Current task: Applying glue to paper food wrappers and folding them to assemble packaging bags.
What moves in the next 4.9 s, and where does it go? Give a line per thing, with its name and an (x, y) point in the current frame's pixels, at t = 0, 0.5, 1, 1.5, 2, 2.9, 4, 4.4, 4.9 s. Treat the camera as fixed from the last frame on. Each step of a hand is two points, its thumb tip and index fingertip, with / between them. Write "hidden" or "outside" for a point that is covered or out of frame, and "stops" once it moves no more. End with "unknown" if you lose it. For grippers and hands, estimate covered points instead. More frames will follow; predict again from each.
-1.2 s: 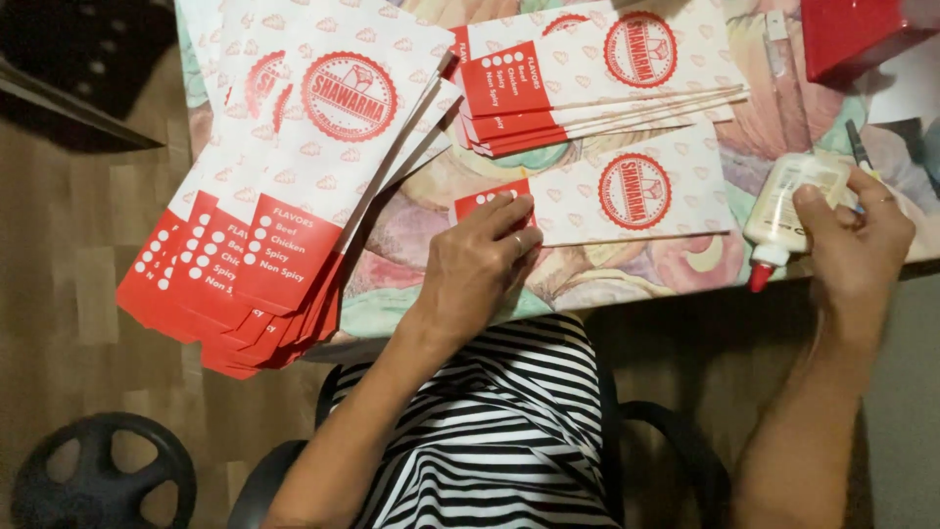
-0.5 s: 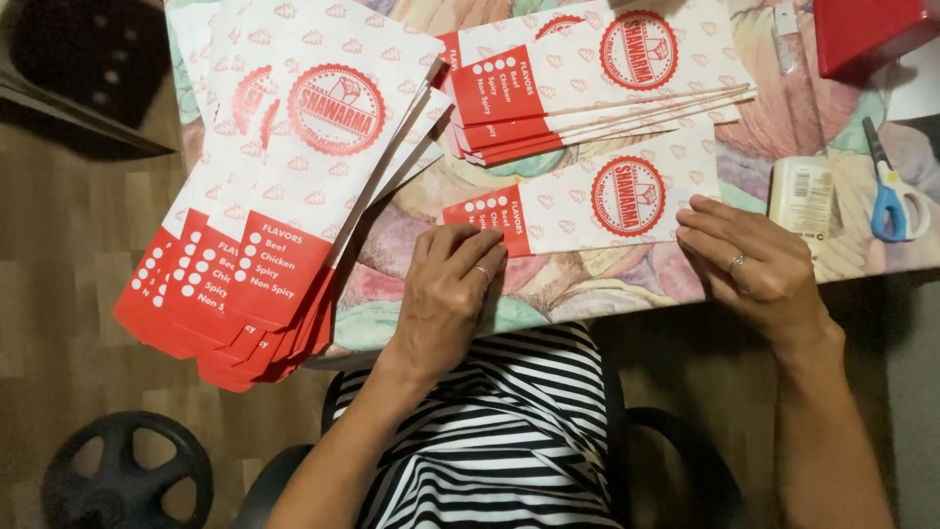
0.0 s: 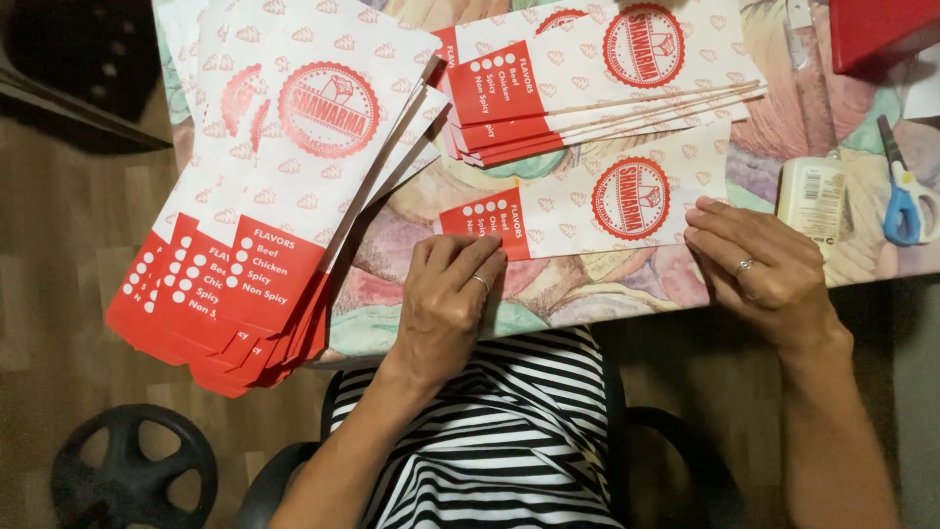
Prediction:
folded red and white shawarma wrapper: (587, 203) (586, 203) (588, 202) (586, 204) (585, 211) (616, 195) (575, 240) (576, 242) (525, 284)
stack of folded shawarma bags: (599, 78) (599, 78) (599, 78) (599, 78) (599, 78) (599, 78) (599, 78) (599, 78) (623, 70)
left hand: (505, 259)/(501, 248) (501, 254)/(500, 250) (507, 254)/(501, 254) (540, 293)/(528, 255) (530, 299)/(523, 263) (465, 255)/(438, 210) (536, 284)/(530, 216) (567, 322)/(551, 258) (490, 324)/(498, 293)
right hand: (696, 247)/(688, 235) (692, 249)/(688, 236) (687, 255)/(684, 236) (647, 286)/(642, 237) (582, 237)/(588, 159) (617, 240)/(659, 132) (617, 268)/(677, 159) (678, 304)/(740, 236) (712, 147)/(666, 54)

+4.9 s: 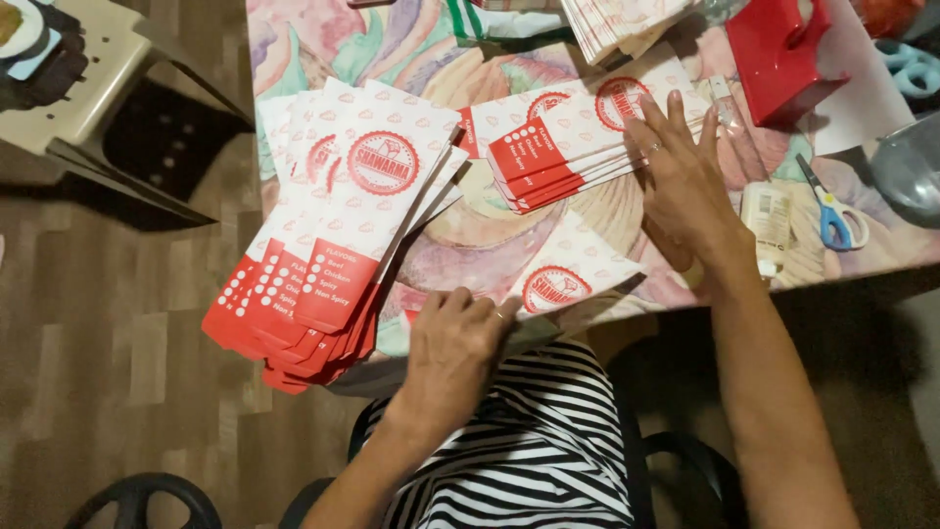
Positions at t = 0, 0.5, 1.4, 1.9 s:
folded red and white shawarma wrapper: (536, 287) (565, 221) (567, 191) (565, 241)
stack of folded shawarma bags: (595, 129) (576, 134) stops
left hand: (510, 322)/(515, 295) (334, 232)/(296, 216) (329, 232)/(306, 212) (531, 278)/(517, 267)
right hand: (672, 184)/(626, 121) (582, 248)/(575, 236) (600, 214)/(591, 200) (608, 273)/(613, 241)

